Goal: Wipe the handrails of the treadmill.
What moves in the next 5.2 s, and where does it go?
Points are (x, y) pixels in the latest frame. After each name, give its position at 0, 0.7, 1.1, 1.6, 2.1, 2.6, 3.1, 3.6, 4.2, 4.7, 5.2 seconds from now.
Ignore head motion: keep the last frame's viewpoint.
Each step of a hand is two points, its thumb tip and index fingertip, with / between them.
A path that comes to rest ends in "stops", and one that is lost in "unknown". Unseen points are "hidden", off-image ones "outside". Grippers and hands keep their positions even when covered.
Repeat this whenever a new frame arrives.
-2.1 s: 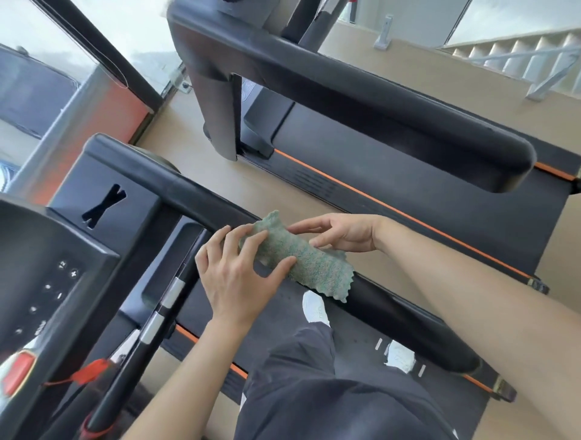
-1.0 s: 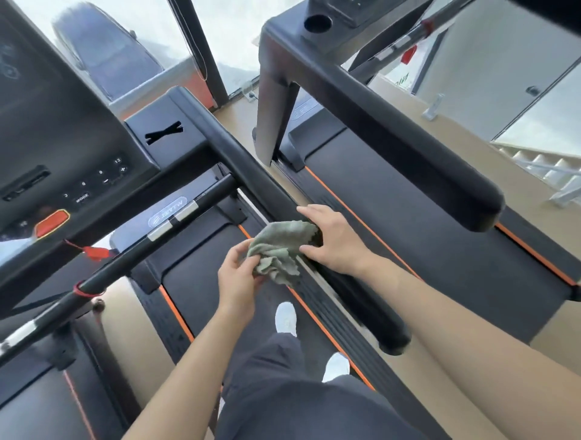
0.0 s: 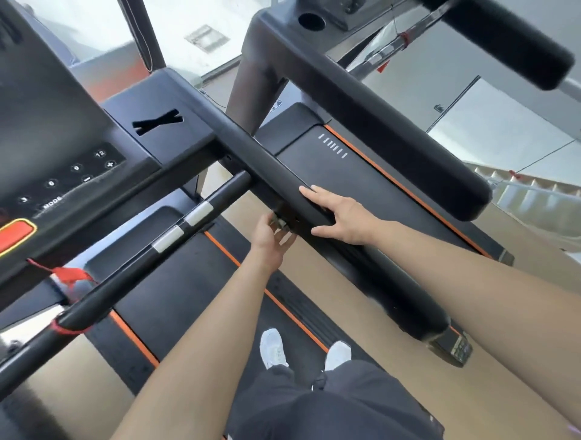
green cleaning cloth: (280, 222) (301, 242) (330, 267) (373, 306) (414, 345) (398, 323) (413, 342) (403, 313) (372, 235) (306, 196) (242, 158)
left hand: (277, 214)/(286, 215) (297, 217)/(306, 230) (327, 243)/(334, 253) (370, 281)/(373, 289) (410, 320)/(413, 331) (388, 293)/(398, 307) (406, 309)/(396, 328) (408, 314)/(401, 307) (359, 240)/(361, 227) (298, 203)/(295, 192) (234, 168)/(230, 168)
right hand: (314, 231)/(302, 187) (362, 269)/(363, 235) (376, 273)/(373, 242) (432, 321)/(422, 291) (453, 335)/(442, 305) (452, 337)/(437, 301) (457, 325)/(439, 302) (433, 332)/(437, 299) (392, 244)/(384, 222) (324, 205)/(313, 192) (254, 172)/(247, 159)

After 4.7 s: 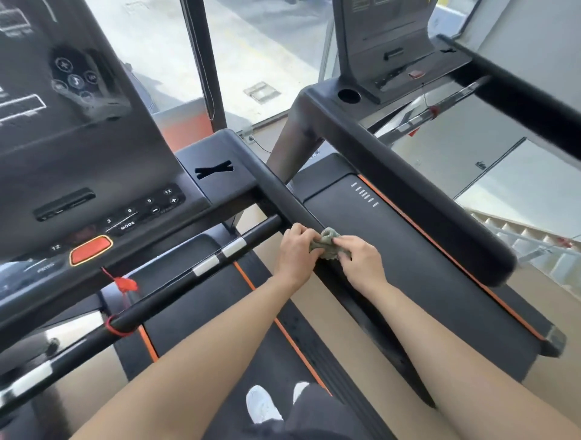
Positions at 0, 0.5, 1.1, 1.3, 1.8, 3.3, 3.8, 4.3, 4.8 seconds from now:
green cleaning cloth: (327, 243) (276, 204) (242, 236) (220, 251) (149, 298) (210, 247) (112, 308) (12, 382) outside
left hand: (320, 248)/(318, 239) (268, 212)/(265, 212) (238, 245)/(233, 244) (217, 264)/(211, 263) (143, 309)/(136, 309) (129, 308)/(128, 317) (102, 341)/(83, 319) (5, 408)/outside outside
right hand: (343, 254)/(334, 240) (285, 217)/(280, 205) (256, 241)/(253, 237) (235, 257)/(228, 251) (168, 293)/(153, 289) (225, 255)/(223, 255) (133, 313)/(124, 307) (39, 377)/(19, 373) outside

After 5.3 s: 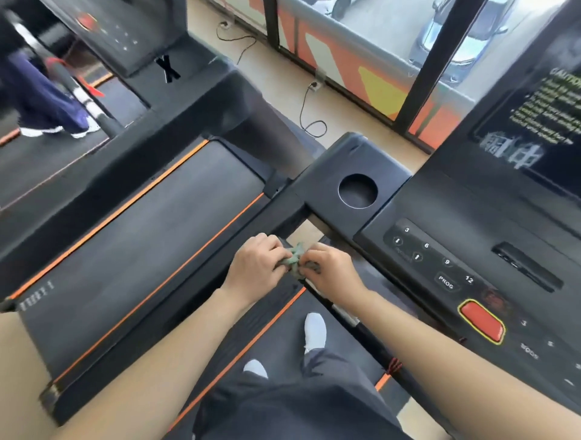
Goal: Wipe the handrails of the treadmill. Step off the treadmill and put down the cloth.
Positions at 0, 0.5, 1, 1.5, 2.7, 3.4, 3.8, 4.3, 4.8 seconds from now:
green cleaning cloth: (295, 259) (226, 253) (173, 303) (165, 313) outside outside outside outside outside
left hand: (285, 265)/(285, 259) (215, 268)/(211, 260) (156, 328)/(156, 323) (161, 322)/(151, 309) outside outside outside outside outside
right hand: (303, 272)/(302, 268) (245, 258)/(236, 254) (202, 300)/(187, 301) (191, 316)/(179, 315) outside outside outside outside outside

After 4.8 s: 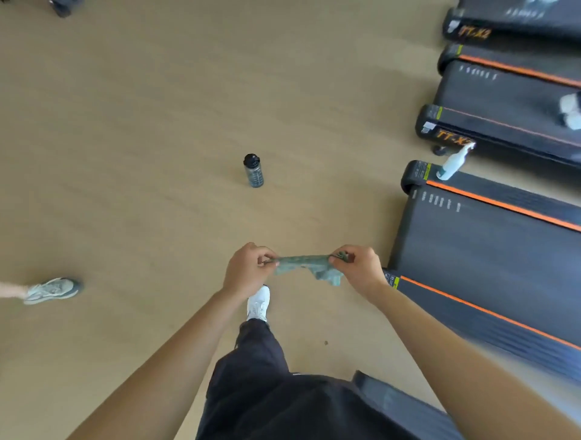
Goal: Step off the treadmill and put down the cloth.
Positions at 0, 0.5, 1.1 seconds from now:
green cleaning cloth: (309, 267) (379, 158) (487, 109)
left hand: (276, 265)/(280, 262) (361, 144)/(366, 143) (480, 90)/(482, 90)
right hand: (332, 261)/(332, 261) (408, 175)/(408, 173) (500, 131)/(506, 125)

